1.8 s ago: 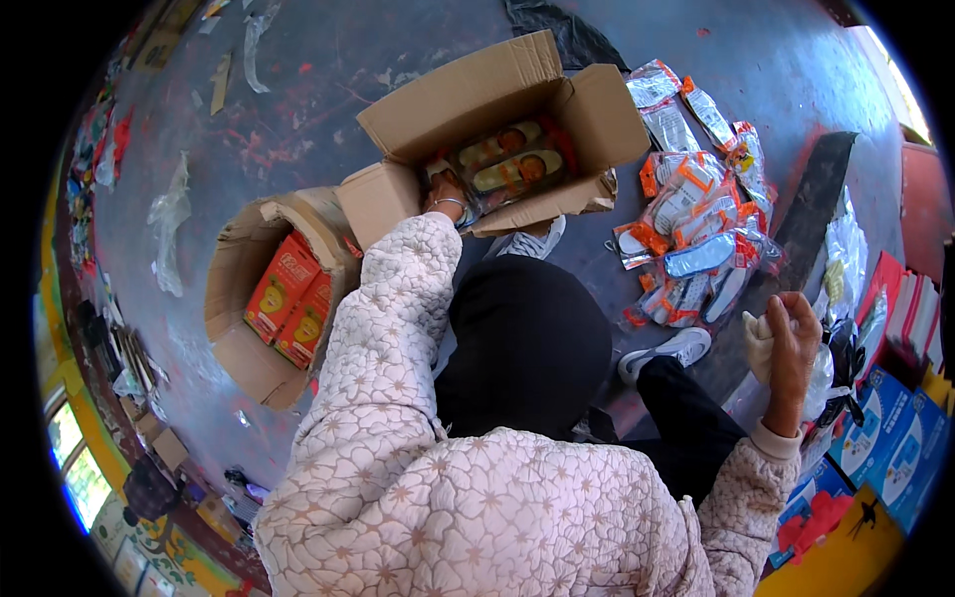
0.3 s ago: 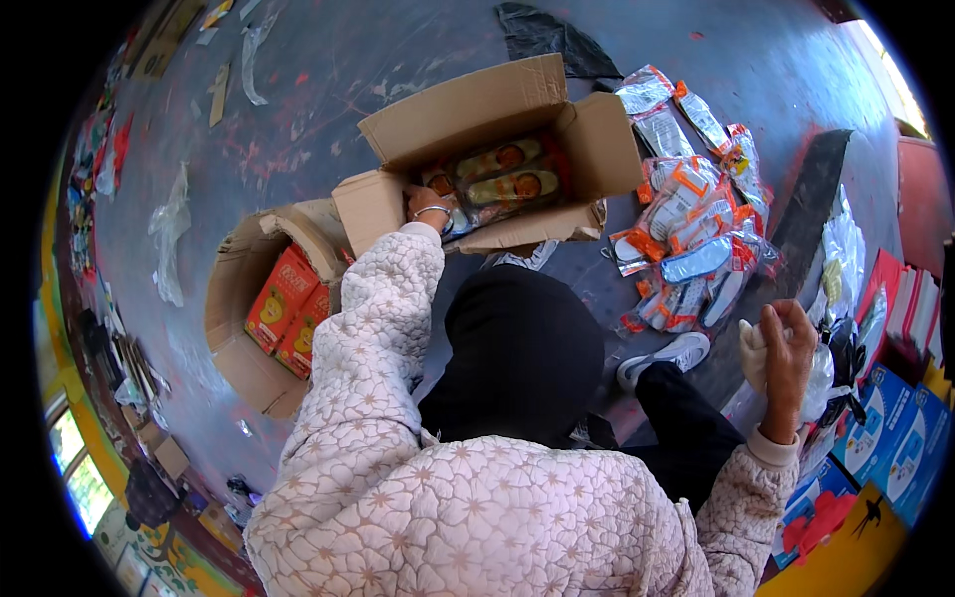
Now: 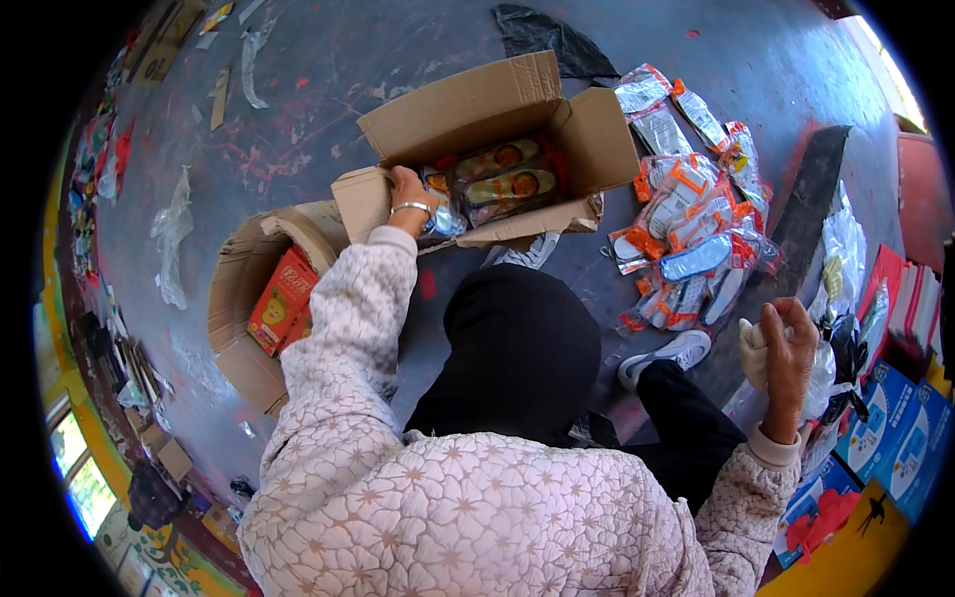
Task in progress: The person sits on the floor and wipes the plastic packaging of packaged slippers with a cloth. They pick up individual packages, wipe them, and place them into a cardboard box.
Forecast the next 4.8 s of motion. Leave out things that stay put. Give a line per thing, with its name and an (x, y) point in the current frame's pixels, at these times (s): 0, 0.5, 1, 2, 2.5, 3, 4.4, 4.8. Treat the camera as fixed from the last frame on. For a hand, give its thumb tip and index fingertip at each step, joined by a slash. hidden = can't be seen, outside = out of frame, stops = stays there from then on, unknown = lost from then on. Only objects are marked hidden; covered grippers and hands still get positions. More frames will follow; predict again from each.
packaged blue-edged insoles: (440, 204) (439, 202) (444, 200) (433, 202) (431, 200) (432, 198) (422, 218) (414, 202)
left hand: (433, 195)/(406, 173) (426, 200)/(410, 184) (434, 207)/(414, 199) (432, 201)/(415, 204) (438, 240)/(437, 238) (437, 246)/(438, 239) (413, 192)/(404, 190) (421, 196)/(414, 192)

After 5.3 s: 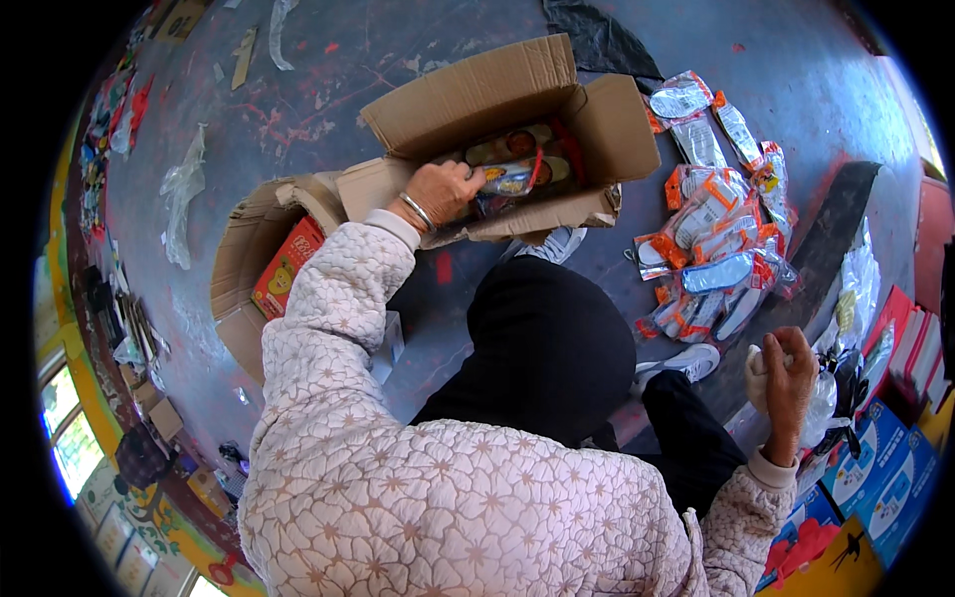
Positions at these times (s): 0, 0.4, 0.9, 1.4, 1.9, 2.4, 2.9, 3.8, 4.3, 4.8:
white cloth: (757, 379) (754, 378) (754, 378) (768, 375) (832, 384) (818, 342) (823, 340) (819, 342) (779, 269) (818, 308)
packaged blue-edged insoles: (504, 179) (488, 193) (495, 191) (653, 276) stops
left hand: (465, 185)/(477, 175) (451, 201)/(455, 174) (468, 221)/(463, 195) (463, 198)/(451, 175) (672, 196)/(678, 145) (816, 346)/(812, 302) (833, 336)/(836, 305) (820, 254)/(806, 264) (794, 288)/(798, 305) (798, 349)/(797, 334)
right hand: (771, 337)/(774, 340) (766, 338)/(770, 342) (765, 337)/(771, 342) (779, 338)/(783, 340) (873, 361)/(858, 364) (844, 346)/(843, 329) (846, 350)/(852, 340) (856, 372)/(851, 349) (755, 257)/(756, 251) (843, 297)/(831, 278)

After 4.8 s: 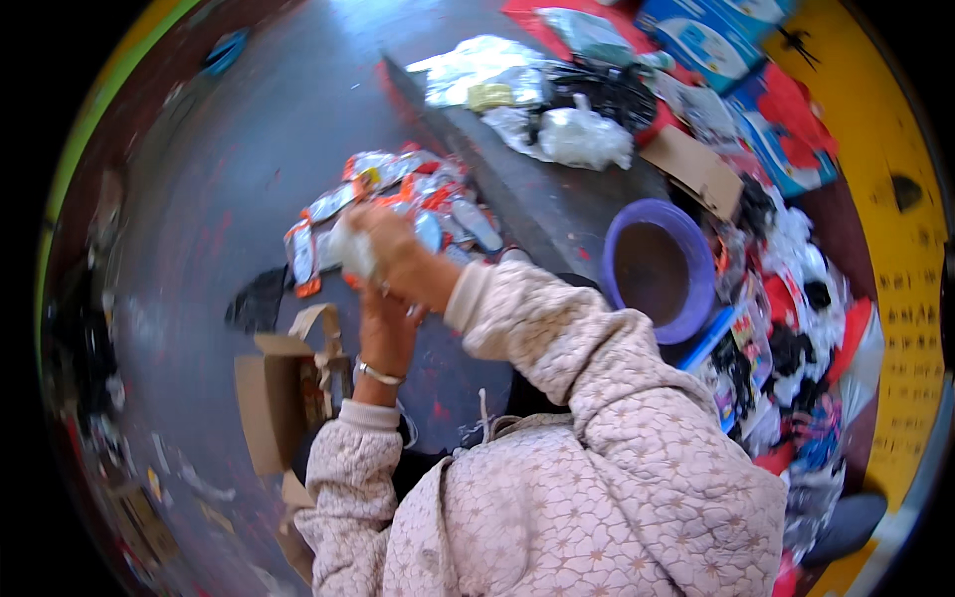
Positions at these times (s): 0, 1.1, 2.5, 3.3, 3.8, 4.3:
white cloth: (354, 246) (346, 246) (323, 297) (345, 297) (351, 290) (341, 280)
left hand: (366, 281)/(386, 255) (363, 274)/(351, 252) (267, 301)/(315, 246) (299, 287)/(337, 251) (320, 283)/(357, 253) (290, 290)/(324, 255)
right hand: (351, 213)/(343, 222) (375, 236)/(364, 228) (365, 312)/(353, 312) (381, 239)/(380, 237) (349, 257)/(360, 249) (399, 194)/(393, 207)

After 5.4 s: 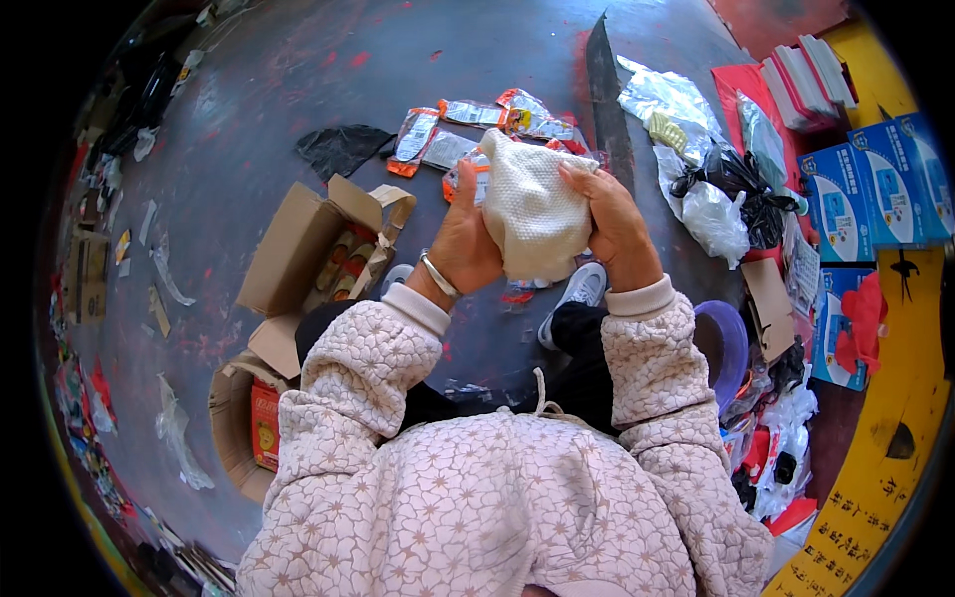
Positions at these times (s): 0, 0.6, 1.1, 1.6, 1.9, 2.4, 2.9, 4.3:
white cloth: (534, 206) (539, 240) (549, 230) (519, 219) (529, 208) (589, 201) (512, 148) (558, 251)
left hand: (469, 163)/(540, 173) (528, 246)/(549, 226) (532, 229)/(545, 226) (519, 202)/(531, 183) (521, 216)/(522, 173) (508, 173)/(500, 158) (486, 174)/(483, 127) (491, 276)/(498, 251)
right hand: (558, 164)/(545, 161) (566, 191)/(567, 155) (565, 194)/(559, 188) (525, 192)/(520, 185) (549, 169)/(528, 158) (604, 181)/(601, 159) (527, 110)/(507, 104) (550, 226)/(552, 230)

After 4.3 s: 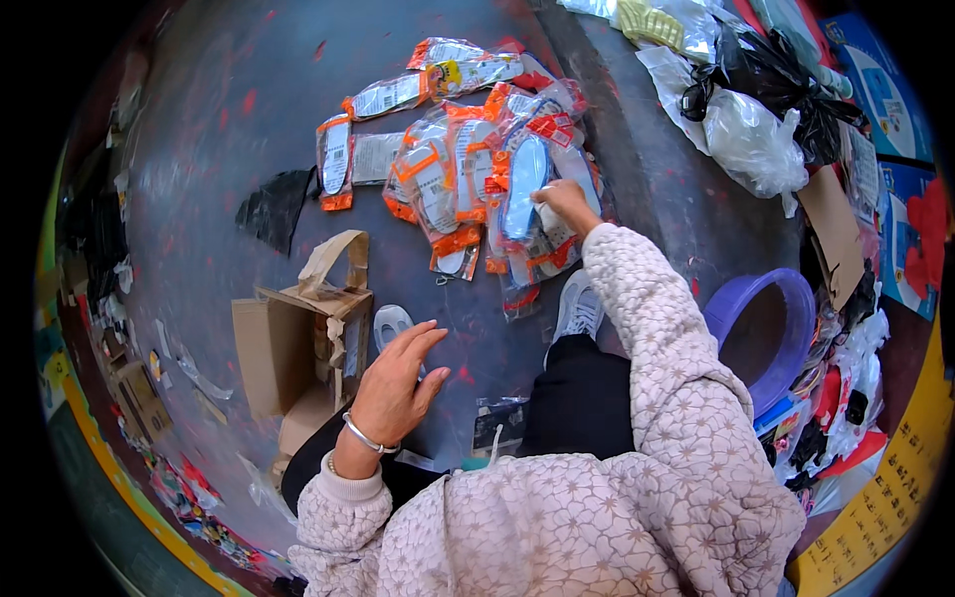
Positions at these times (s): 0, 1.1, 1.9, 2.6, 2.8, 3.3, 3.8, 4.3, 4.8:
white cloth: (554, 224) (300, 206) (480, 250) (430, 289) (396, 324) (330, 394) (413, 383) (465, 388) (421, 405)
packaged blue-edged insoles: (525, 187) (358, 359) (399, 398) (428, 430) (406, 438) (329, 306) (282, 322) (262, 337) (282, 348)
left hand: (441, 373)/(439, 334) (343, 405)/(365, 327) (389, 454)/(426, 341) (416, 473)/(406, 321) (392, 492)/(372, 330) (311, 319)/(357, 300) (239, 328)/(247, 270) (243, 330)/(293, 264) (264, 359)/(290, 273)
right hand: (532, 198)/(538, 198) (220, 207)/(289, 141) (435, 200)/(427, 160) (406, 249)/(406, 205) (552, 118)/(566, 116) (341, 391)/(332, 388) (353, 347)/(368, 339) (376, 376)/(359, 363) (364, 392)/(363, 360)

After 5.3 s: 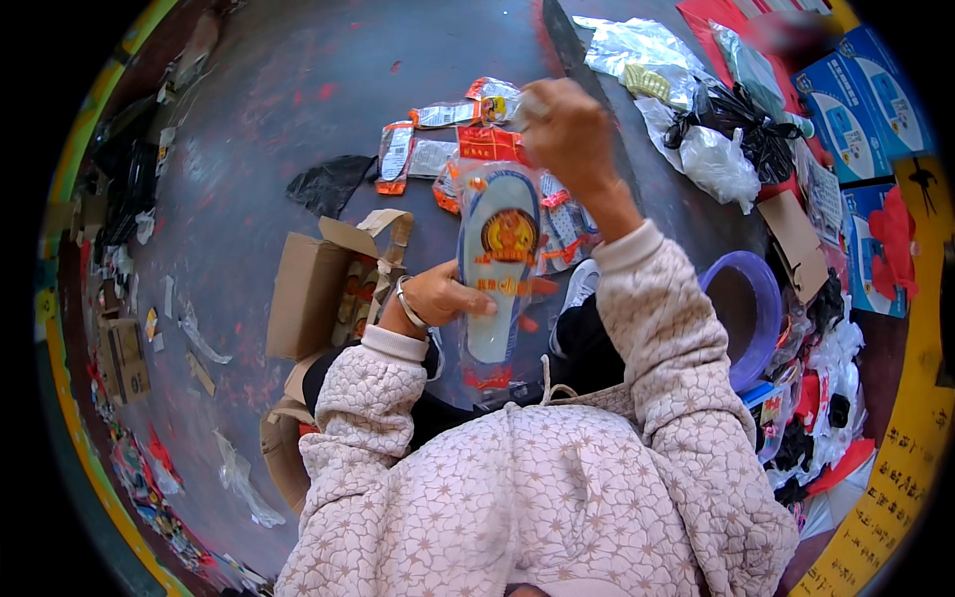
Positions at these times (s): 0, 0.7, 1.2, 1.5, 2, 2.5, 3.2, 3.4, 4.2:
white cloth: (528, 109) (578, 123) (548, 166) (547, 173) (516, 261) (517, 255) (519, 248) (527, 251) (526, 243)
packaged blue-edged insoles: (495, 263) (482, 272) (477, 261) (389, 207) (385, 203) (434, 196) (389, 183) (395, 182) (393, 208)
left hand: (491, 307)/(529, 255) (466, 321)/(516, 275) (462, 291)/(509, 249) (398, 211)/(408, 158) (397, 216)/(396, 151) (400, 207)/(432, 184) (421, 201)/(405, 183) (416, 202)/(406, 180) (405, 214)/(402, 199)
right hand: (528, 117)/(526, 106) (577, 94)/(578, 93) (509, 130)/(511, 121) (537, 106)/(534, 137) (450, 225)/(462, 237) (482, 230)/(502, 223) (471, 225)/(475, 224) (488, 230)/(478, 230) (491, 213)/(492, 203)

